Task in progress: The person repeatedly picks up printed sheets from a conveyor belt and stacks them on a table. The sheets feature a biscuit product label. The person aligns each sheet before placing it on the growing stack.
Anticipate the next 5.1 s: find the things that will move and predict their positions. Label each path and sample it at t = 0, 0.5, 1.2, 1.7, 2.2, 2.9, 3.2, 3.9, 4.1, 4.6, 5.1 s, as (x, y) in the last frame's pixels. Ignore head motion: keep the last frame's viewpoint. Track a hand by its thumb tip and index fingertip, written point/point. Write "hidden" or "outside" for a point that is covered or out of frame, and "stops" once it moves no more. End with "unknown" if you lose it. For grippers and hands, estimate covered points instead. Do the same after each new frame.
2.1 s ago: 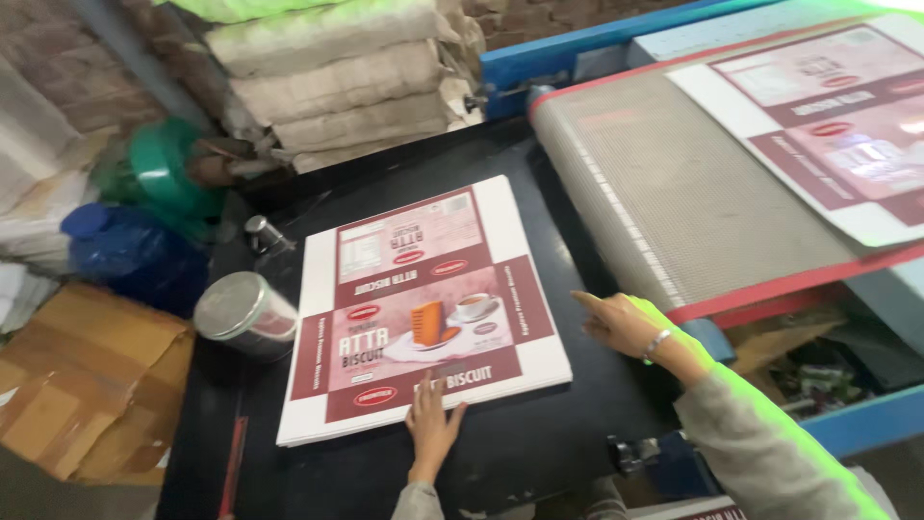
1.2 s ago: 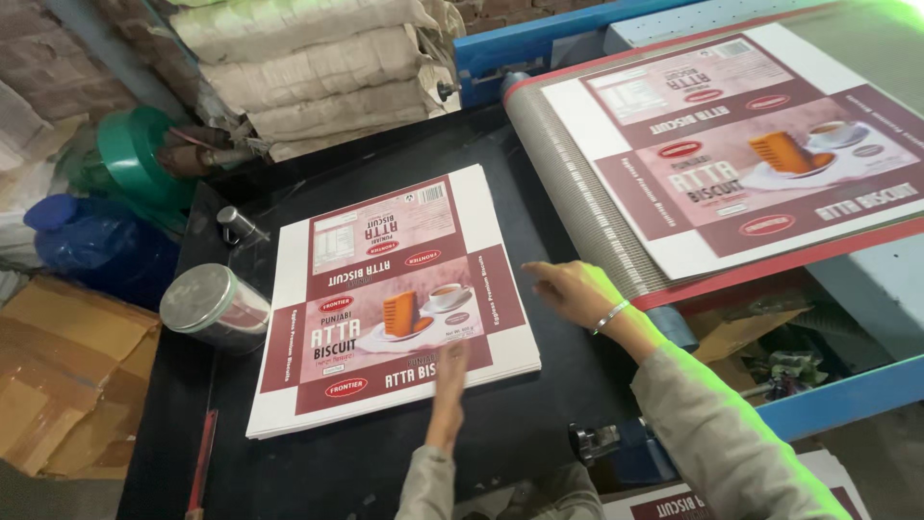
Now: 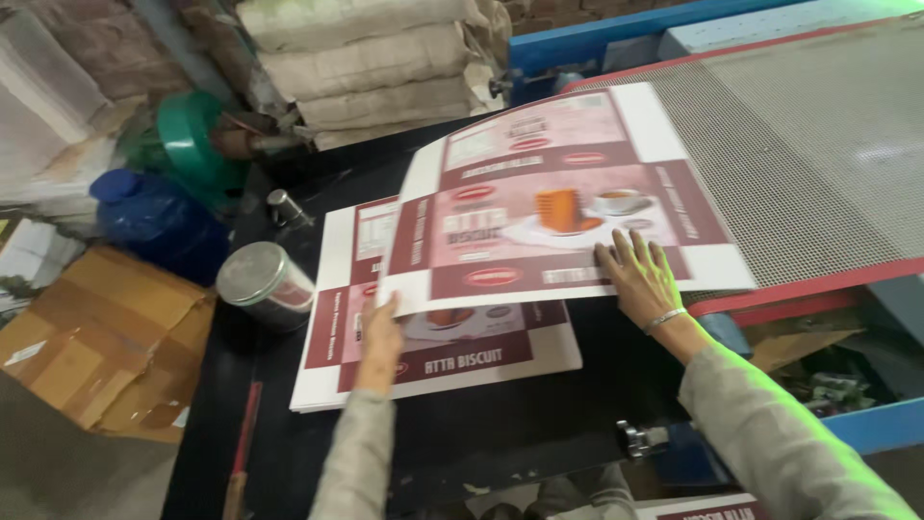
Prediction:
printed biscuit carton sheet: (541, 188) (431, 276) stops
left hand: (395, 295)/(395, 288) (310, 378)/(300, 374) (337, 422)/(312, 378) (343, 427)/(325, 377) (467, 359)/(474, 349) (425, 365)/(448, 353) (422, 364)/(446, 354) (424, 365)/(448, 356) (425, 365)/(448, 357) (427, 365)/(449, 358) (470, 326)/(481, 324)
right hand: (622, 281)/(597, 243) (561, 362)/(532, 343) (565, 348)/(562, 310) (556, 349)/(539, 306) (593, 304)/(590, 263) (599, 302)/(594, 283) (597, 303)/(593, 288) (591, 287)/(584, 275) (593, 287)/(586, 276) (595, 282)/(588, 273) (632, 246)/(621, 238)

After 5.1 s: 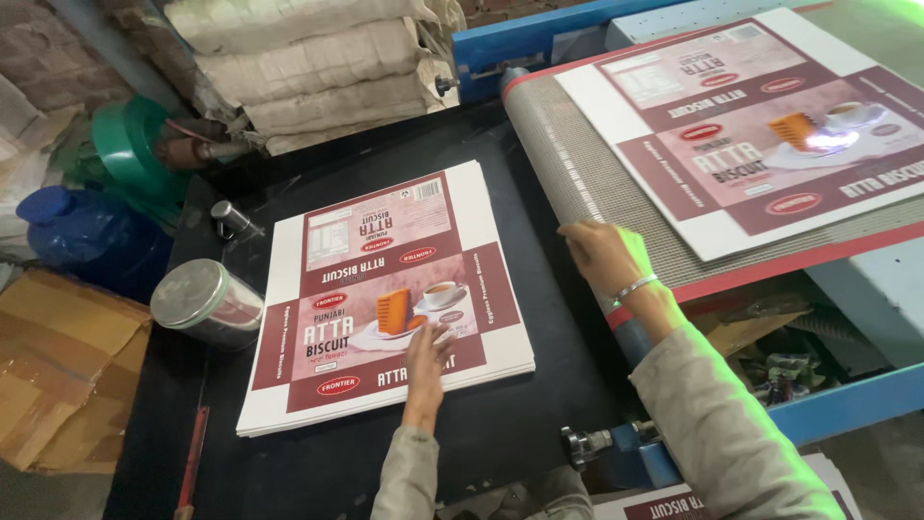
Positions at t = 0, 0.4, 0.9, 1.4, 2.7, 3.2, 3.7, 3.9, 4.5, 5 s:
printed biscuit carton sheet: (744, 116) (712, 129) (648, 151) (446, 198) (395, 284) stops
printed biscuit carton sheet: hidden hidden hidden hidden (746, 115) (746, 115) (746, 115) (746, 115) (667, 158) (498, 182)
left hand: (425, 328)/(437, 325) (522, 293)/(539, 302) (551, 279)/(561, 283) (313, 316)/(320, 311) (281, 420)/(270, 386) (341, 382)/(327, 342) (478, 338)/(483, 336) (478, 323)/(493, 330) (546, 290)/(569, 302) (365, 298)/(369, 281)
right hand: (573, 242)/(563, 234) (622, 211)/(613, 203) (604, 228)/(599, 212) (558, 285)/(528, 250) (530, 367)/(526, 318) (541, 308)/(544, 276) (578, 254)/(589, 244) (592, 239)/(599, 231) (598, 234)/(598, 219) (561, 278)/(535, 245)

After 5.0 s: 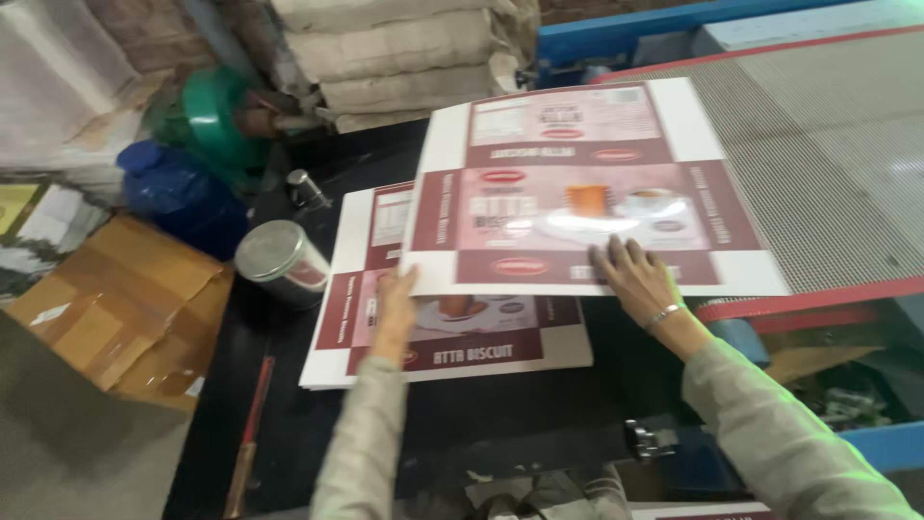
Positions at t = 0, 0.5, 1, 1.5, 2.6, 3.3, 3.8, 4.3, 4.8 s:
printed biscuit carton sheet: (566, 176) (447, 260) (452, 260) (451, 265) (447, 265) (447, 265) (447, 265) hidden hidden
printed biscuit carton sheet: hidden hidden (804, 79) (804, 79) (804, 79) (761, 164) (514, 173) (447, 262) (454, 263)
left hand: (415, 279)/(420, 263) (322, 351)/(315, 349) (343, 405)/(322, 353) (344, 401)/(330, 354) (514, 348)/(498, 335) (624, 285)/(624, 287) (375, 278)/(378, 272) (322, 349)/(315, 348) (332, 383)/(331, 353)
right hand: (616, 280)/(593, 244) (576, 352)/(547, 334) (587, 341)/(589, 299) (579, 336)/(580, 293) (667, 250)/(670, 221) (655, 256)/(661, 221) (628, 272)/(616, 244) (582, 367)/(543, 343) (581, 352)/(581, 307)

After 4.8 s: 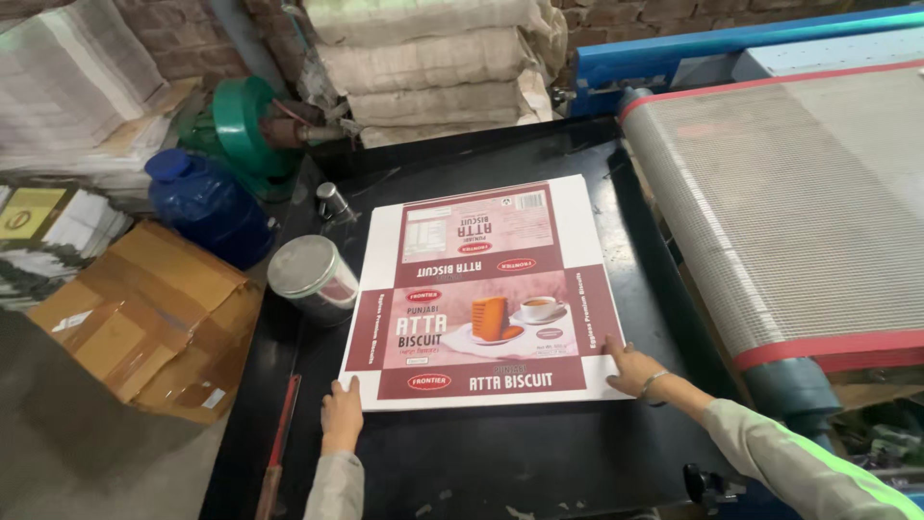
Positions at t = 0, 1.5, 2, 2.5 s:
left hand: (353, 403)/(352, 372) (497, 369)/(497, 363) (565, 353)/(552, 347) (659, 309)/(678, 328)
right hand: (610, 376)/(609, 330) (686, 310)/(682, 280) (725, 269)/(717, 258) (731, 268)/(728, 256)

